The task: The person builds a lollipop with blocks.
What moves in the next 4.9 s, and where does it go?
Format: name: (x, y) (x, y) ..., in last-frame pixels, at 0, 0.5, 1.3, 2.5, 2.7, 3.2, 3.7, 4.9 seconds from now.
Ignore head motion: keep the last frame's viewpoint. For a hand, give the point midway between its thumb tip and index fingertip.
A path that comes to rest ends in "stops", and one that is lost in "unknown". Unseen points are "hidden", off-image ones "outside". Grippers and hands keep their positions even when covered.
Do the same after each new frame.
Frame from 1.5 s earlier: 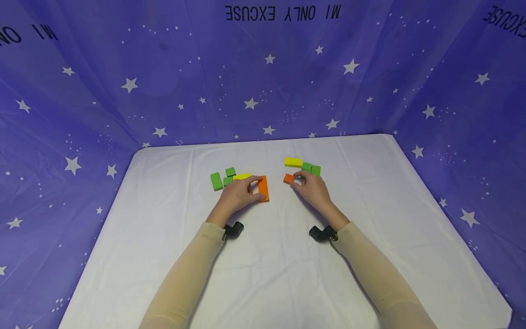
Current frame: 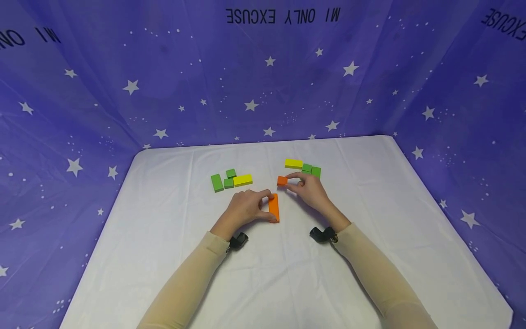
small orange square block: (282, 181) (278, 186) (275, 192) stops
right hand: (285, 183) (280, 187) (277, 191) (277, 193) (278, 193) (278, 194) (278, 194) (299, 170)

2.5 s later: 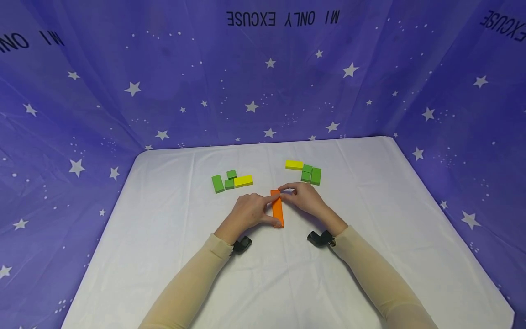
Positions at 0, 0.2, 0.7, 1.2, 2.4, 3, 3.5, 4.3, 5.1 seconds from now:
right hand: (278, 194) (278, 194) (278, 194) (278, 195) (299, 171) (301, 164) (300, 165) stops

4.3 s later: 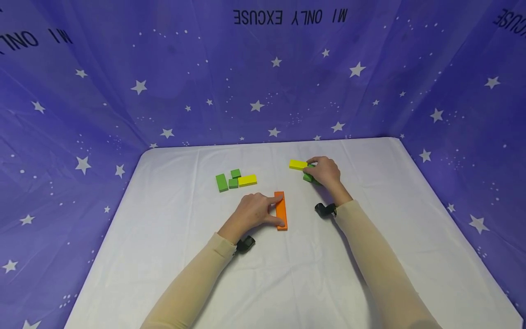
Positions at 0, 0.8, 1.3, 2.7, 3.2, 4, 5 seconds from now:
yellow rectangular block: (298, 165) (295, 167) (287, 176) (280, 191) stops
right hand: (305, 166) (302, 168) (294, 178) (286, 190) (286, 192) (286, 193) (313, 176)

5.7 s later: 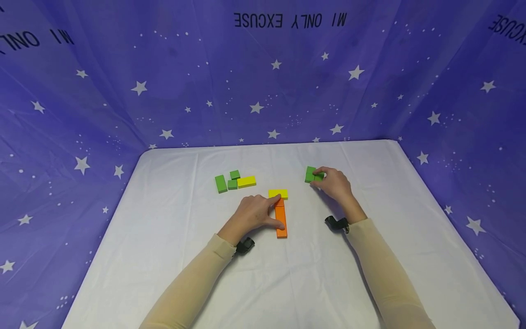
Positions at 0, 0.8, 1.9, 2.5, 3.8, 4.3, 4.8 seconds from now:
small green square block: (309, 178) (307, 181) (292, 179) (284, 183) stops
right hand: (312, 178) (309, 181) (294, 180) (286, 183) (285, 186) (289, 179) (300, 171)

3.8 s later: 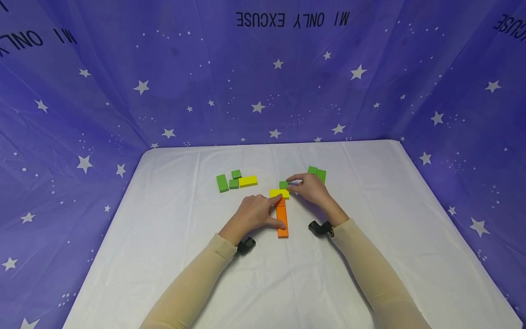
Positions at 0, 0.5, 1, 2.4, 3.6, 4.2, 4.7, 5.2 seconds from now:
small green square block: (313, 170) (313, 170) (313, 170) (311, 172) (296, 170) (287, 174) (284, 178) (283, 178)
right hand: (286, 186) (291, 179) (301, 171) (314, 172) (299, 171) (288, 175) (286, 177) (285, 178)

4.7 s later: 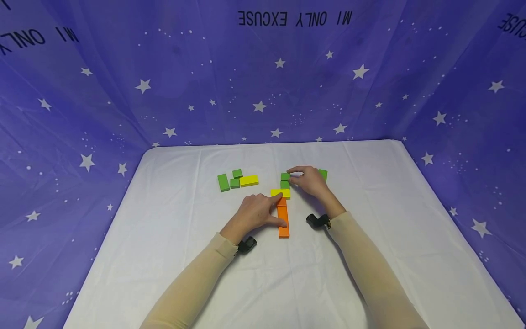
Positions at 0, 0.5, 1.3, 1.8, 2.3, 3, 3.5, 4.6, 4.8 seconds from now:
right hand: (287, 176) (286, 177) (286, 178) (286, 177) (295, 172) (318, 168) (324, 173) (320, 177) (317, 177)

